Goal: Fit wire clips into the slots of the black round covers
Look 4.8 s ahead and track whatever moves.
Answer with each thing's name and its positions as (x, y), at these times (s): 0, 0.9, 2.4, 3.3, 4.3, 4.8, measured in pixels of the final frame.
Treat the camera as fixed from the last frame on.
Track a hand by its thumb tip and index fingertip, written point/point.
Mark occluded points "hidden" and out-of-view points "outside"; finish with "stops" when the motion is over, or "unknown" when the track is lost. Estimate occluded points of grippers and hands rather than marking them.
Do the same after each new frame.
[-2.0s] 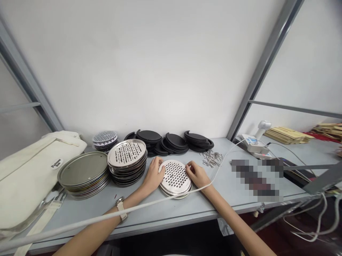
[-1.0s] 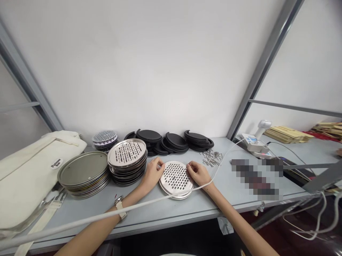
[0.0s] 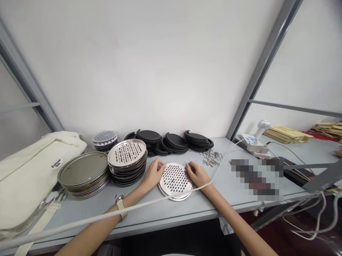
left hand: (166, 166)/(164, 167) (165, 167)/(165, 166) (176, 197)/(174, 163) (178, 195)/(174, 163) (182, 195)/(185, 170) (182, 191)/(188, 174)
right hand: (186, 165)/(188, 172) (186, 164)/(187, 168) (187, 164)/(185, 163) (183, 170)/(176, 164) (184, 168)/(179, 160) (180, 152)/(176, 146)

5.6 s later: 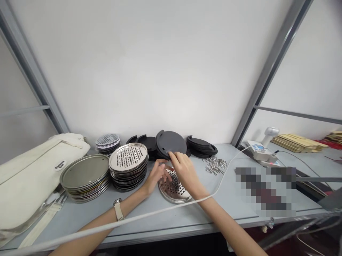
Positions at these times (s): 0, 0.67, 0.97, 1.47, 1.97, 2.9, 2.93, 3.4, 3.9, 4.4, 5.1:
perforated round metal tin: (175, 186) (175, 186) (177, 187) (204, 168) (195, 172) (176, 181) (177, 181) (178, 181) (177, 178) (174, 182) (177, 184)
black round cover: (172, 144) (173, 167) (174, 168) (171, 170) (171, 176) (172, 182) (173, 182) (175, 182) (174, 180) (173, 181) (174, 183)
left hand: (164, 163)/(168, 163) (164, 167)/(162, 171) (164, 168)/(162, 171) (159, 166)/(160, 167) (162, 165)/(163, 169) (162, 163)/(168, 165) (163, 163)/(169, 165) (163, 165)/(170, 171) (164, 166)/(165, 168) (160, 170)/(163, 170) (163, 172)/(166, 169)
right hand: (172, 160)/(167, 152) (193, 173)/(195, 182) (189, 176)/(192, 177) (220, 170)/(221, 170) unknown

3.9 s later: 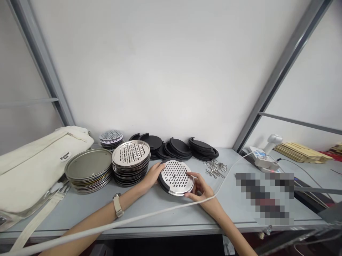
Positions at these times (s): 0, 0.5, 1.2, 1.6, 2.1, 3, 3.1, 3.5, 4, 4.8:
perforated round metal tin: (177, 177) (175, 181) (177, 184) stops
metal wire clip: hidden hidden hidden (207, 175) (209, 175) (198, 180) (192, 178) (182, 183) (181, 185) (180, 187)
left hand: (165, 164)/(166, 167) (161, 168)/(164, 169) (163, 171)/(167, 168) (164, 171)/(167, 169) (164, 171)/(168, 169) (173, 175)/(177, 167) (181, 185)/(183, 172) (184, 185)/(182, 186) (182, 183)/(180, 185) (181, 183)/(180, 180)
right hand: (186, 193)/(188, 174) (186, 188)/(186, 177) (210, 175)/(208, 172) (207, 176)/(206, 177) (208, 174)/(208, 178) (202, 174)/(201, 172) (196, 175)/(195, 174) (186, 183)/(185, 183) (185, 186)/(183, 187) (184, 192)/(183, 194)

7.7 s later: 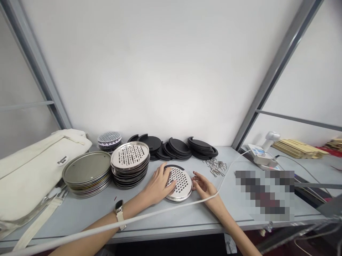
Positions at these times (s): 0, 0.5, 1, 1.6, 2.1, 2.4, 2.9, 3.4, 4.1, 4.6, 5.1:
perforated round metal tin: (177, 183) (182, 185) (176, 167) hidden hidden hidden hidden hidden hidden hidden hidden
black round cover: (175, 182) (181, 184) (177, 171) (180, 188) (181, 192) stops
metal wire clip: (194, 178) (197, 176) (194, 174) (197, 177) (195, 177) (195, 173) (182, 170) (179, 165) stops
left hand: (175, 182)/(173, 171) (182, 198)/(180, 174) (174, 173)/(174, 169) (173, 173)/(173, 176) (169, 176)/(173, 173) (175, 177)/(180, 175) (176, 163)/(176, 165) (181, 166)/(180, 167) (179, 162)/(177, 163) (181, 164)/(178, 167) (178, 167)/(177, 166)
right hand: (193, 181)/(192, 173) (197, 176)/(190, 172) (202, 176)/(194, 172) (200, 177)/(201, 174) (197, 178)/(195, 176) (195, 174)/(193, 174) (183, 164)/(182, 163) (182, 167)/(179, 166) (183, 162)/(182, 170) (183, 164)/(182, 166) (183, 167)/(180, 168)

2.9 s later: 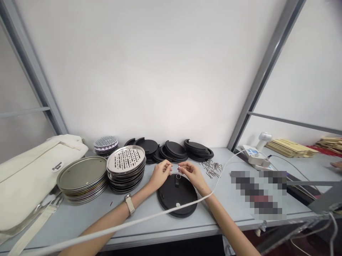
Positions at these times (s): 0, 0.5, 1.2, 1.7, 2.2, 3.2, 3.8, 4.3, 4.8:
left hand: (172, 166)/(173, 168) (177, 169)/(176, 170) (175, 165)/(174, 165) (177, 167)/(174, 169) (175, 169)/(173, 169) (176, 173)/(179, 175) (176, 174)/(177, 176) stops
right hand: (179, 167)/(179, 166) (178, 170)/(175, 168) (179, 165)/(179, 172) (179, 167)/(179, 168) (179, 169)/(177, 171) (180, 168)/(179, 176) stops

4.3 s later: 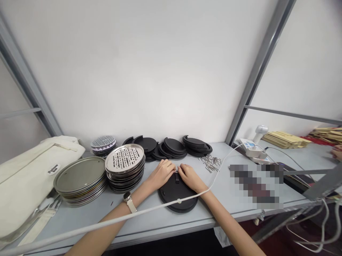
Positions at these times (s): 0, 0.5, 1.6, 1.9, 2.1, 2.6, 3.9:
right hand: (179, 167)/(179, 173) (179, 168)/(179, 173) (180, 169)/(177, 172) (180, 168)/(177, 170) (180, 168)/(178, 169) (179, 168)/(177, 167) (180, 167)/(179, 172)

